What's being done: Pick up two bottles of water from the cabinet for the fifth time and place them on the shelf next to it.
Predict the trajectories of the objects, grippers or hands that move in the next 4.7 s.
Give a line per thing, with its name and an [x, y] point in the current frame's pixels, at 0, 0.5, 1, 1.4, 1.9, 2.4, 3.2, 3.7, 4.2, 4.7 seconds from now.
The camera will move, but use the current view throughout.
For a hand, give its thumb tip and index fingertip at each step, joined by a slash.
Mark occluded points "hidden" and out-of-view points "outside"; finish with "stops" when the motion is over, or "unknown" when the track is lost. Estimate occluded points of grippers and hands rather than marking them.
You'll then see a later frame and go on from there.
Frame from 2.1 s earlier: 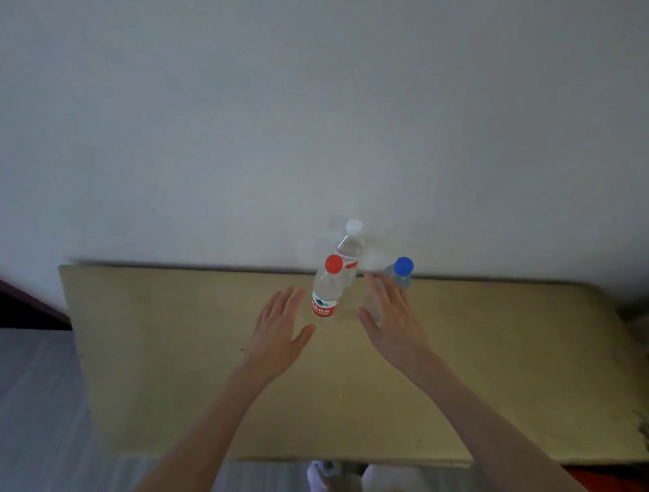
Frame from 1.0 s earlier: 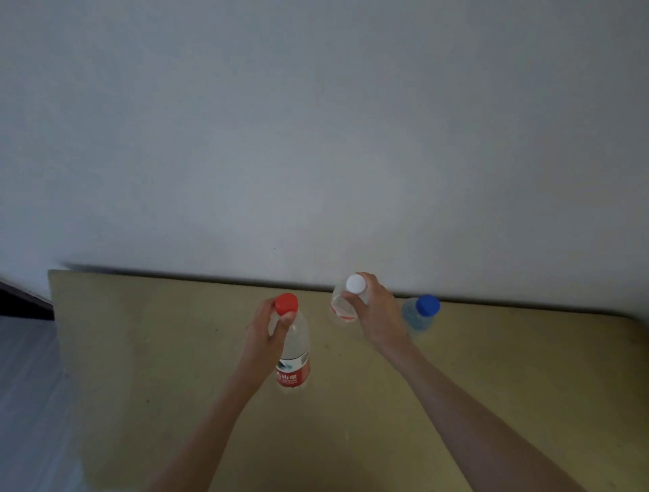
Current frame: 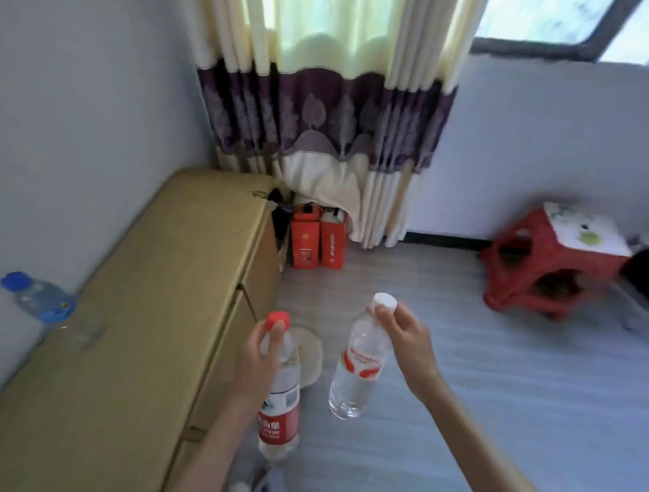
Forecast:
red-capped water bottle: [280, 391] outside outside outside outside outside outside hidden hidden hidden
white-capped water bottle: [361, 360] outside outside outside outside outside hidden hidden hidden hidden
left hand: [282, 324]/[288, 327] outside outside outside outside outside outside unknown
right hand: [372, 306]/[367, 315] outside outside outside outside outside unknown

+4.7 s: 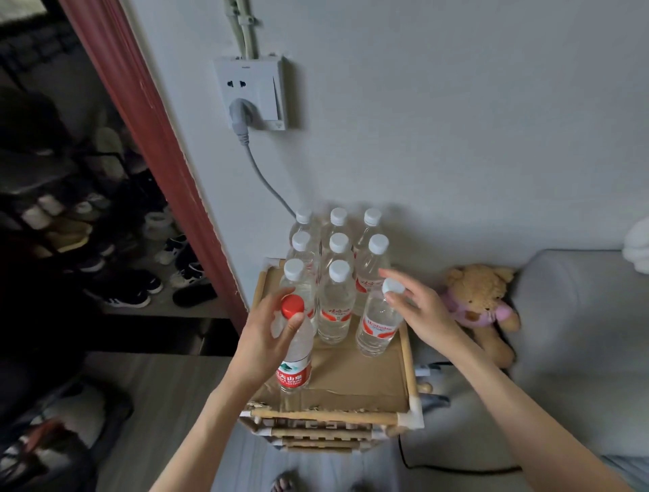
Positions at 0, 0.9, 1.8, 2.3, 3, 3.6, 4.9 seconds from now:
red-capped water bottle: [294, 349] [281, 339] [284, 340] [285, 341] [303, 342] [301, 337] [308, 343]
white-capped water bottle: [380, 320] [371, 313] [372, 304] [371, 303] [373, 304] [374, 304] [369, 302]
left hand: [306, 311]/[298, 291] [283, 304]/[284, 286] [285, 304]/[288, 282] [287, 301]/[290, 282] [301, 308]/[308, 286] [316, 377]/[287, 347] [313, 374]/[272, 354]
right hand: [383, 294]/[378, 268] [373, 296]/[385, 271] [381, 304]/[383, 269] [383, 303]/[384, 270] [384, 305]/[390, 273] [361, 336]/[375, 306] [363, 351]/[383, 325]

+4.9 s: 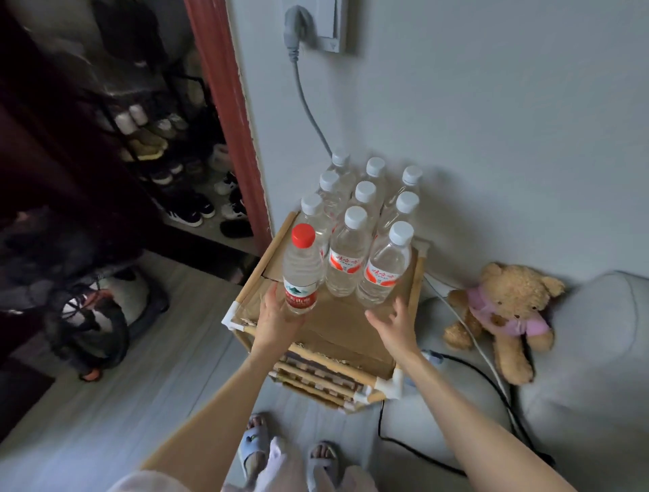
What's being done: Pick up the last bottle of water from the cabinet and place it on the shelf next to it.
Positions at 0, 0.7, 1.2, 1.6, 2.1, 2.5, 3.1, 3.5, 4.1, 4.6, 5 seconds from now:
red-capped water bottle: [302, 272] [283, 303] stops
left hand: [307, 312]/[276, 283] outside unknown
right hand: [363, 309]/[394, 294] outside unknown

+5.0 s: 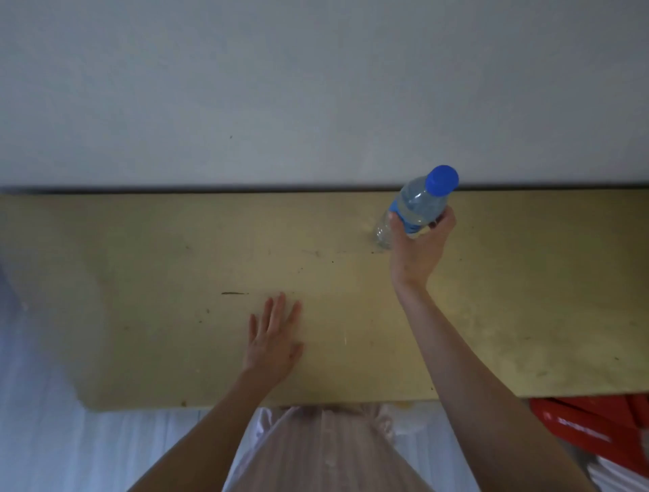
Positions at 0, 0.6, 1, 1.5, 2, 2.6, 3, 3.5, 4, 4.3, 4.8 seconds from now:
blue-capped water bottle: [412, 210] [447, 347] outside outside hidden hidden hidden hidden hidden hidden hidden
left hand: [299, 362]/[296, 313] [295, 338]/[301, 301] outside/[426, 461] outside unknown
right hand: [392, 215]/[431, 203] [436, 358]/[480, 343] outside unknown

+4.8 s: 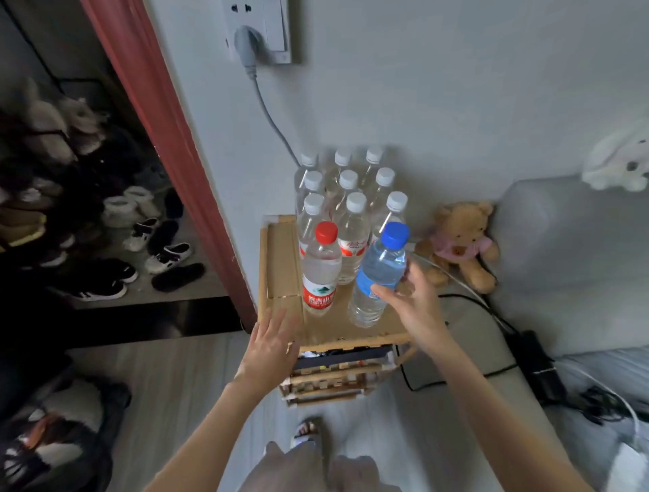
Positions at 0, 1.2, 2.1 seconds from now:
blue-capped water bottle: [378, 277] [359, 269] [360, 269]
right hand: [371, 288]/[385, 255] [351, 293]/[367, 270] [342, 301]/[360, 279]

